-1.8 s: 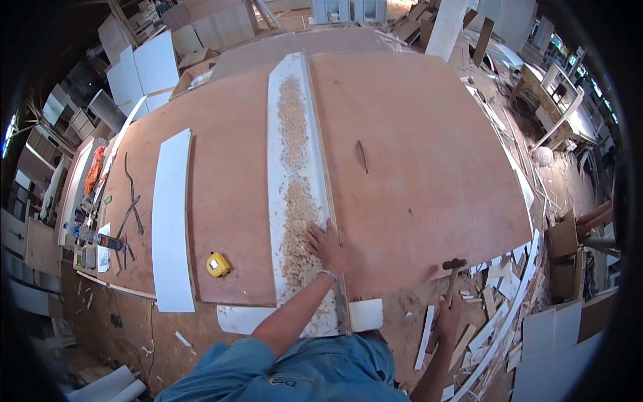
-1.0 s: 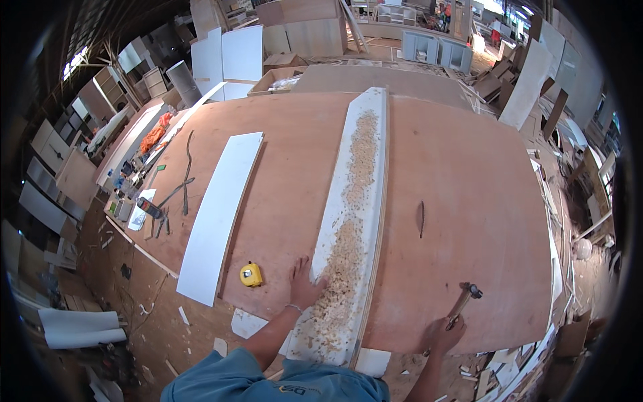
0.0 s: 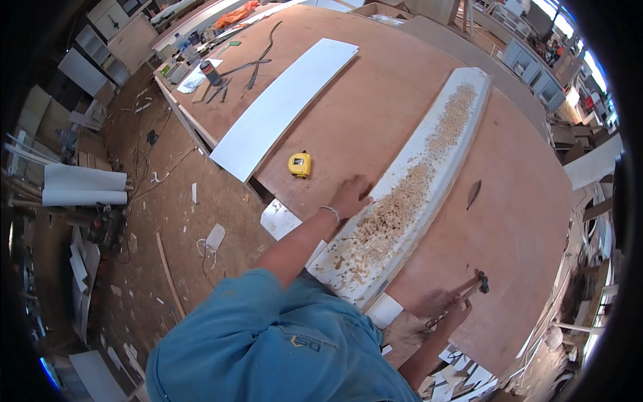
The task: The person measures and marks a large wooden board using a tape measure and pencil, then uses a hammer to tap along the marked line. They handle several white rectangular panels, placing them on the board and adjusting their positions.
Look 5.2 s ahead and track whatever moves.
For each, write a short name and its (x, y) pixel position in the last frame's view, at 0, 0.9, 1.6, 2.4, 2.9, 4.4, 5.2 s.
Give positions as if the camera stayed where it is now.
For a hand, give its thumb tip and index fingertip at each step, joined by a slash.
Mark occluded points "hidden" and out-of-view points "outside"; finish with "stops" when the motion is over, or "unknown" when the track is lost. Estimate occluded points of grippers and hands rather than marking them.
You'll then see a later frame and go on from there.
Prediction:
wooden-handled hammer: (465, 294) (341, 181) stops
yellow tape measure: (299, 164) (299, 225) (419, 285) (423, 283) (422, 280) (400, 280) (389, 296)
left hand: (369, 200)/(364, 178) (305, 213)/(320, 225) (370, 207)/(367, 201) (413, 276)/(413, 270) (420, 268)/(415, 286) (407, 264)/(404, 283) (383, 240)/(378, 235)
right hand: (460, 296)/(467, 296) (294, 231)/(312, 212) (402, 294)/(414, 276) (409, 287)/(420, 272) (405, 279)/(420, 265) (393, 276)/(403, 267) (374, 295)/(386, 283)

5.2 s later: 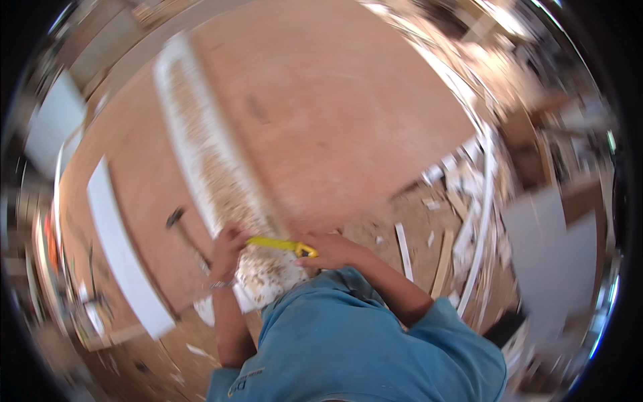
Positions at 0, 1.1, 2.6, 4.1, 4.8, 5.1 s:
yellow tape measure: (305, 251) (323, 250) (302, 229) (234, 248) (313, 214) (361, 148)
left hand: (249, 232)/(244, 234) (268, 215)/(242, 190) (279, 222)/(267, 210) (150, 303)/(148, 300) (265, 226)/(267, 218) (259, 169)/(258, 160)
right hand: (299, 264)/(297, 242) (316, 260)/(322, 242) (298, 238)/(296, 222) (246, 254)/(232, 234) (319, 225)/(308, 205) (364, 158)/(358, 140)

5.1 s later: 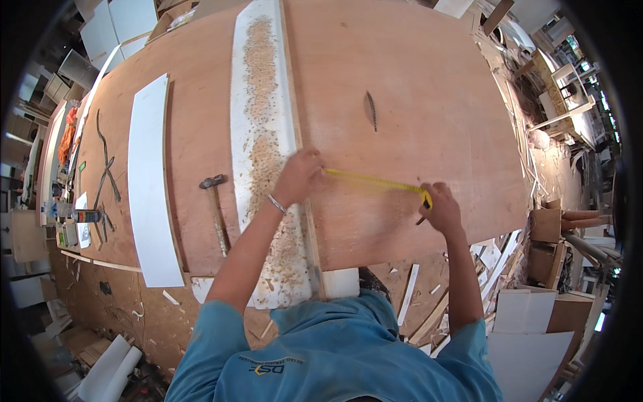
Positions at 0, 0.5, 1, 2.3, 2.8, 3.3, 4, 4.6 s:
yellow tape measure: (426, 199) (409, 131) (409, 124) (418, 127) stops
long worn white saw fence board: (263, 136) (263, 136) (263, 136) (264, 147) (265, 146) (264, 146) stops
left hand: (318, 175)/(321, 166) (294, 128)/(291, 123) (293, 127)/(292, 120) (255, 158)/(235, 168) (255, 158)/(235, 172) stops
right hand: (422, 207)/(424, 186) (405, 133)/(405, 122) (404, 120)/(403, 115) (412, 122)/(412, 117) stops

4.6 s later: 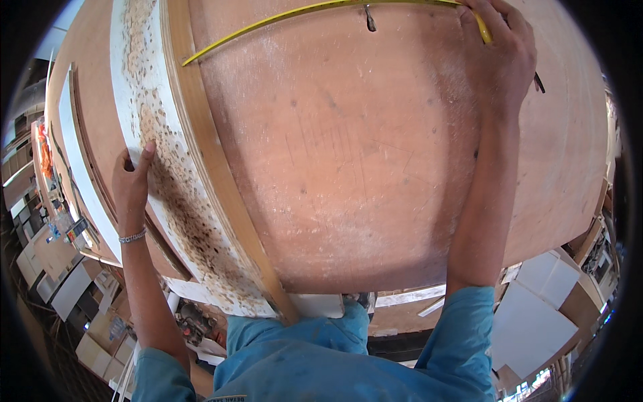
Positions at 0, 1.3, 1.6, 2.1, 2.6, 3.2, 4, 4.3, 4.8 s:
wooden-handled hammer: (167, 251) (167, 251) (167, 251) (167, 251) (167, 251) (167, 251) (83, 250) (91, 38) (132, 11)
yellow tape measure: (484, 29) (488, 29) (488, 28) (489, 28) (493, 34) (96, 178) (104, 121) stops
long worn white saw fence board: (156, 121) (155, 119) (155, 118) (154, 120) (159, 122) (119, 89) (135, 102) stops
left hand: (152, 142)/(144, 159) (152, 143)/(139, 155) (150, 143)/(138, 155) (150, 144)/(142, 160) (151, 144)/(145, 157) (162, 137)/(141, 127) (163, 129)/(141, 121) stops
right hand: (473, 17)/(473, 2) (473, 16)/(472, 3) (471, 13)/(471, 1) (478, 20)/(478, 7) (476, 15)/(475, 4) (100, 193)/(81, 158) (98, 229)/(98, 198) (96, 22)/(133, 19) (135, 4)/(164, 9)

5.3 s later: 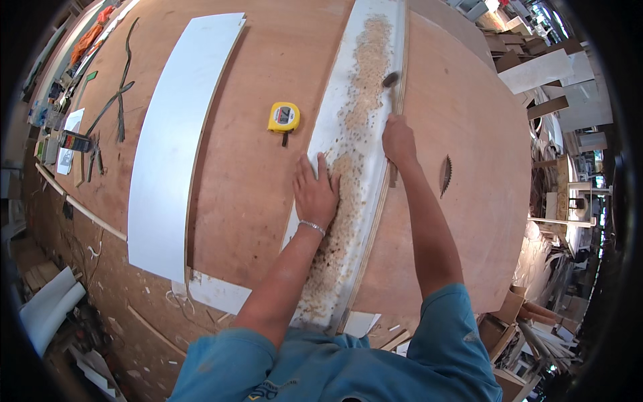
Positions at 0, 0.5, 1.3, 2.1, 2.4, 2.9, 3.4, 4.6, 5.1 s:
wooden-handled hammer: (393, 126) (377, 280) (343, 296) (308, 246) (278, 233) stops
long worn white saw fence board: (354, 151) (345, 181) (340, 185) (324, 189) stops
wide white rectangular panel: (96, 218) (96, 218) (96, 218) (96, 218) (103, 238) (113, 255) (143, 337) (399, 324) (368, 328)
left hand: (336, 176)/(318, 156) (333, 177)/(318, 150) (333, 180)/(318, 150) (218, 317)/(214, 308) (105, 249)/(94, 238) (112, 269)/(116, 263) (128, 359)/(126, 347) (325, 347)/(324, 328) (309, 366)/(291, 356)
right hand: (392, 115)/(396, 123) (371, 287)/(376, 291) (337, 309)/(346, 306) (308, 257)/(321, 238) (215, 285)/(209, 267) (191, 332)/(190, 314) (208, 349)/(218, 327) (452, 334)/(448, 324) (430, 308)/(421, 302)

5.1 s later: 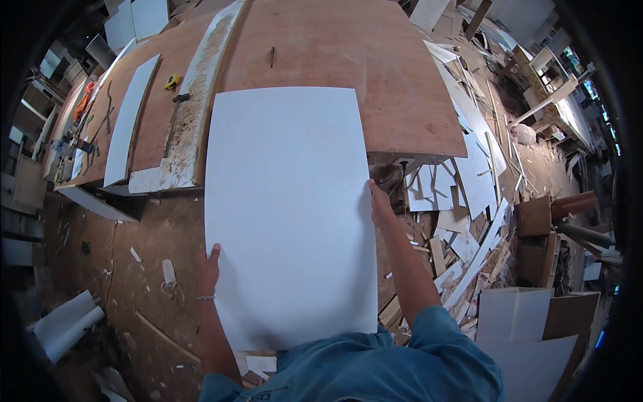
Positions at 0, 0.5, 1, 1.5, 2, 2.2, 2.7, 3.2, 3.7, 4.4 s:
wide white rectangular panel: (289, 211) (244, 220) (387, 255) (372, 236) (295, 218) (279, 210) (271, 210) (276, 198) (275, 179) (273, 144)
left hand: (216, 245)/(207, 244) (188, 216)/(169, 172) (411, 314)/(406, 269) (272, 298)/(282, 290) (224, 317)/(229, 303) (233, 308)/(240, 297) (222, 320)/(229, 314) (250, 319)/(255, 310) (270, 293)/(277, 282) (263, 248)/(272, 236)
right hand: (368, 180)/(365, 186) (333, 158)/(329, 163) (482, 205)/(464, 199) (459, 211)/(455, 217) (367, 192)/(368, 194) (356, 182)/(354, 186) (381, 171)/(366, 176) (358, 147)/(360, 137) (341, 134)/(345, 117) (334, 98)/(340, 91)

